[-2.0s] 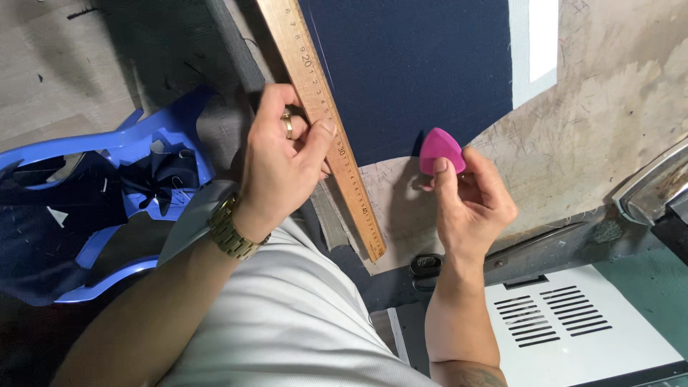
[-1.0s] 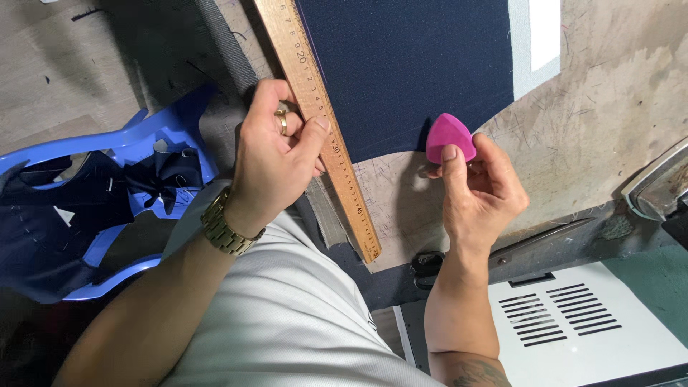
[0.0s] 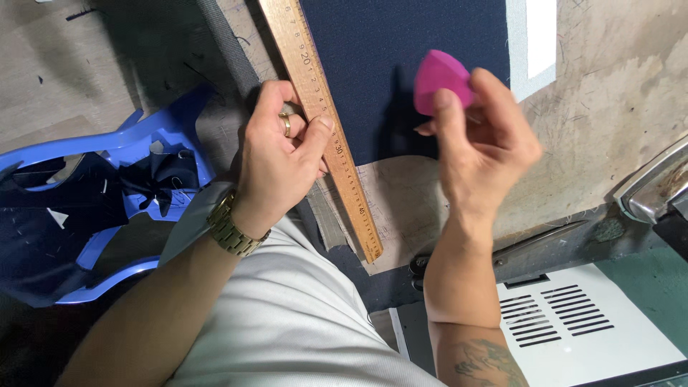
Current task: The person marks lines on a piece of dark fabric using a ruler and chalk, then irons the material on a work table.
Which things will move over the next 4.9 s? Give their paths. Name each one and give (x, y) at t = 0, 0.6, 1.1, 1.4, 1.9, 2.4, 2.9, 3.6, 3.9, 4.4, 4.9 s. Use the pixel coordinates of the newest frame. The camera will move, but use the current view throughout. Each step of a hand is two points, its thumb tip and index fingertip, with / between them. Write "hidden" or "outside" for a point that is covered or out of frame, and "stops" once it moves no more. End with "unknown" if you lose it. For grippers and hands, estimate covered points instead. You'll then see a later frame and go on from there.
wooden ruler: (319, 108) (314, 104) (321, 108) (329, 131) (328, 130) (326, 131) (323, 133) (324, 127) (326, 128) (326, 129) (299, 118)
pink triangular tailor's chalk: (442, 82) (325, 36) (385, 173) (424, 175) (425, 165) (383, 127) (423, 74) (463, 113) (417, 114) (344, 97) (439, 190)
left hand: (324, 120)/(308, 109) (315, 128)/(303, 114) (318, 120)/(312, 105) (331, 146)/(322, 129) (331, 144)/(321, 127) (331, 143)/(320, 126) (330, 146)/(314, 134) (332, 142)/(316, 131) (333, 141)/(316, 132) (328, 141)/(315, 131) (304, 139)/(291, 117)
right hand: (443, 98)/(470, 75) (325, 45)/(329, 35) (388, 182)/(391, 167) (423, 184)/(442, 170) (424, 174)/(444, 161) (385, 134)/(400, 113) (424, 86)/(447, 59) (467, 122)/(485, 103) (417, 128)/(433, 103) (346, 110)/(345, 96) (438, 203)/(452, 185)

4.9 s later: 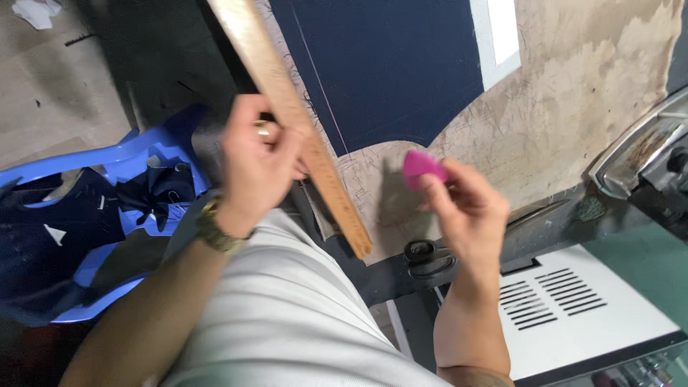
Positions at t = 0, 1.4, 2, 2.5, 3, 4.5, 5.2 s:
wooden ruler: (288, 108) outside outside outside outside outside outside
pink triangular tailor's chalk: (423, 169) (359, 67) (348, 36) (335, 34) (325, 5) outside outside
left hand: (293, 126)/(280, 107) outside outside outside outside outside outside
right hand: (422, 181)/(434, 163) (351, 66)/(355, 59) (347, 46)/(353, 35) (338, 49)/(341, 36) (324, 21)/(330, 2) outside outside

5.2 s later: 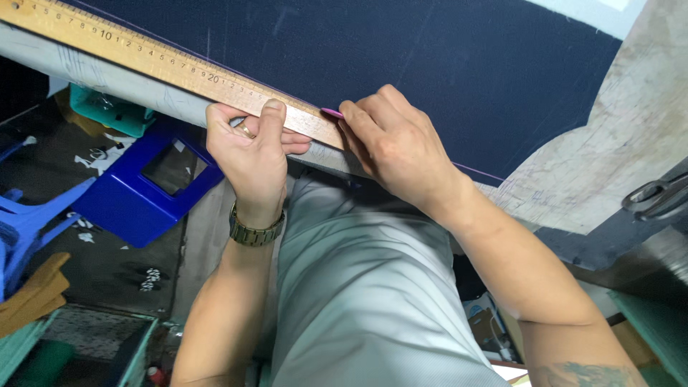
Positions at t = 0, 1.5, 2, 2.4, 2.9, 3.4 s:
wooden ruler: (260, 101) (197, 240) (295, 354) outside outside outside
pink triangular tailor's chalk: (334, 113) (579, 137) (576, 152) (565, 159) hidden hidden
left hand: (274, 104)/(257, 109) (189, 244)/(193, 235) (316, 358)/(312, 347) outside outside outside
right hand: (348, 127)/(341, 110) (576, 139)/(583, 134) (573, 157)/(571, 150) (562, 167)/(561, 157) outside unknown

